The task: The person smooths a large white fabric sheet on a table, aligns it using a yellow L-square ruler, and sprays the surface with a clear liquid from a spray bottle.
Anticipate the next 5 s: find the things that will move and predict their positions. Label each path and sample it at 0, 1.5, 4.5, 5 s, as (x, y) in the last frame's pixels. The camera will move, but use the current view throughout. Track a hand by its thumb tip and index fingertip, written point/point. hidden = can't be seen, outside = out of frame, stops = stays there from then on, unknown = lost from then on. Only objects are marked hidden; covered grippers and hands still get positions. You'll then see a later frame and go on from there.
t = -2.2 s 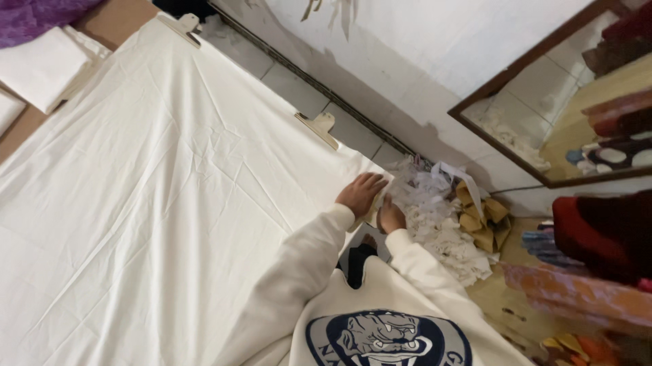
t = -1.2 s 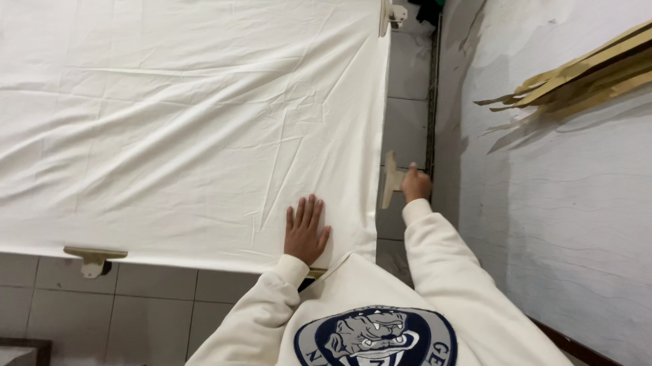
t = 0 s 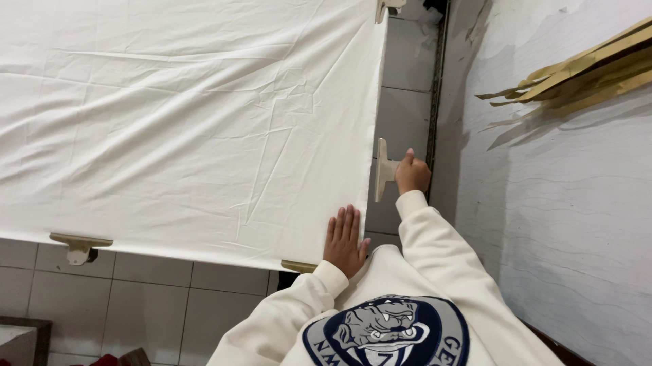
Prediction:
white fabric sheet: (183, 127) (123, 110) stops
large metal bulldog clip: (385, 170) (369, 167) hidden hidden
left hand: (370, 239)/(358, 211) (375, 277)/(384, 253) unknown
right hand: (411, 153)/(398, 171) (386, 143)/(398, 152) outside outside

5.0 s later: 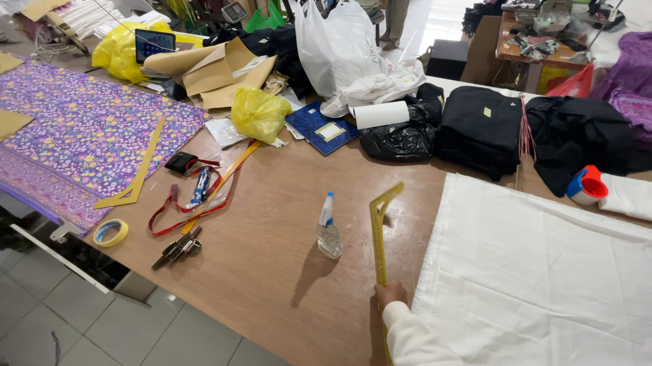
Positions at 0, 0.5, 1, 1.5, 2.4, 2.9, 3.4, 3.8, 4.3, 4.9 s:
white fabric sheet: (545, 280) (545, 280) (545, 280) (545, 280) (545, 280) (647, 342) outside outside outside outside
yellow L-square ruler: (379, 249) (462, 250) outside outside outside outside outside outside (520, 330) outside
right hand: (376, 285)/(381, 290) (460, 294)/(466, 296) outside outside outside outside outside outside outside outside

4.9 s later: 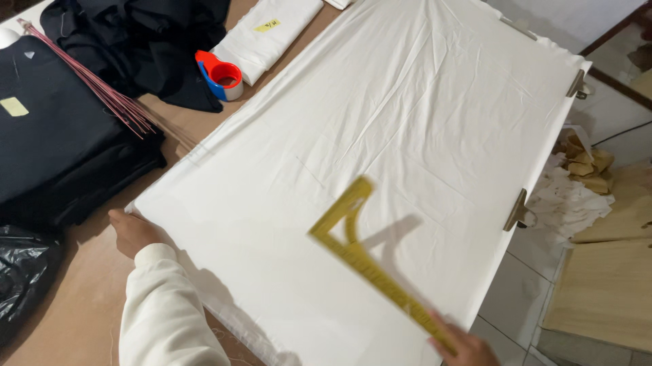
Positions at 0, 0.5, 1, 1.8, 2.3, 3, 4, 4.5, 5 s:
white fabric sheet: (382, 178) (386, 174) (381, 167) (393, 148) (393, 148) (393, 148) (327, 139) (304, 152) (338, 162)
yellow L-square ruler: (367, 269) (429, 235) (487, 211) (488, 207) (464, 179) (362, 136) (340, 134) hidden hidden
left hand: (127, 212)/(126, 217) (282, 202)/(253, 191) (471, 247)/(456, 224) (420, 262)/(415, 256) outside outside (166, 231)/(157, 230) (109, 215)/(110, 220) (143, 192)/(120, 200)
right hand: (432, 343)/(433, 309) (472, 310)/(470, 274) (559, 269)/(550, 244) (604, 228)/(564, 220) (545, 168)/(516, 157) (423, 137)/(404, 124) (377, 154)/(373, 141) unknown

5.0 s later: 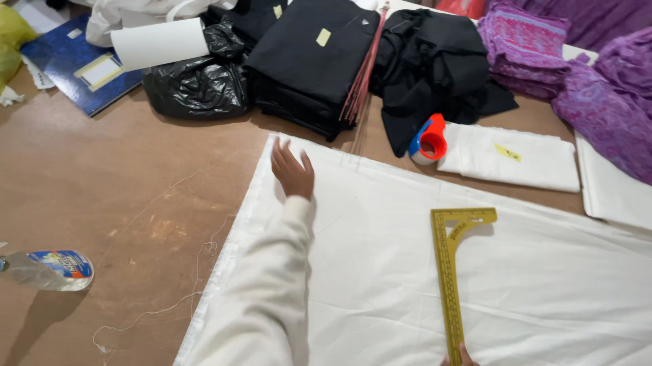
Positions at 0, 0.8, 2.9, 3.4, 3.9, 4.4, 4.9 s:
yellow L-square ruler: hidden outside (518, 265) outside (455, 282) (390, 297) outside
left hand: (304, 155)/(290, 145) outside unknown

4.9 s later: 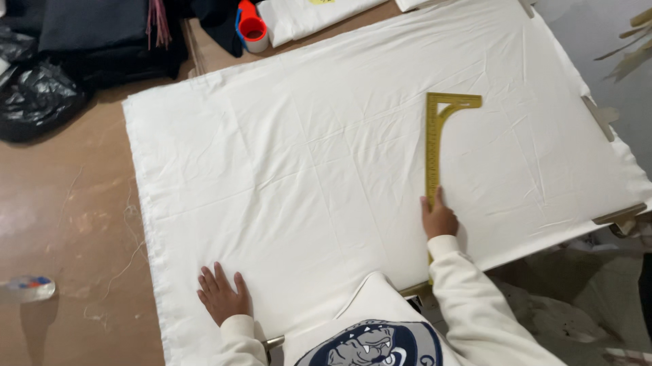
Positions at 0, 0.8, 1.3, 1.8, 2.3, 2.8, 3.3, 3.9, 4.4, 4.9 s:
yellow L-square ruler: (433, 158) (185, 215) (268, 191) (238, 131) (225, 225) (162, 147) (273, 296) (409, 111) (366, 160) (249, 219)
left hand: (236, 275)/(214, 264) (203, 312)/(175, 308) (204, 317)/(175, 313) (207, 317)/(177, 314) (205, 316)/(172, 315) (209, 314)/(178, 313) (229, 346)/(209, 335) (224, 350)/(193, 345) (214, 354)/(189, 345) outside/(179, 360)
right hand: (423, 197)/(440, 185) (208, 259)/(216, 234) (308, 233)/(309, 204) (264, 165)/(268, 142) (276, 266)/(269, 243) (187, 175)/(192, 149) (323, 266)/(322, 261) (422, 154)/(428, 153) (376, 200)/(385, 182) (253, 264)/(265, 244)

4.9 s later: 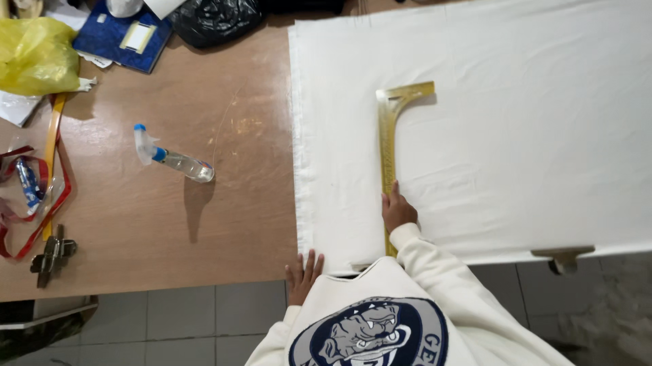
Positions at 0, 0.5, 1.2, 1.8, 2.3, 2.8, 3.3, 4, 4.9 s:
yellow L-square ruler: (388, 153) (292, 169) (503, 178) (321, 186) (497, 183) (506, 210) (413, 222) (489, 211) (621, 201)
left hand: (328, 278)/(321, 255) (317, 284)/(310, 261) (315, 278)/(312, 257) (310, 269)/(310, 259) (363, 258)/(362, 231) (351, 258)/(340, 230) (345, 254)/(328, 230) (448, 273)/(447, 245) (490, 247)/(486, 218)
right hand: (383, 195)/(396, 180) (305, 227)/(314, 208) (500, 227)/(515, 214) (342, 250)/(350, 228) (506, 251)/(509, 245) (512, 267)/(521, 254) (437, 291)/(440, 271) (518, 278)/(518, 260) (647, 270)/(649, 251)

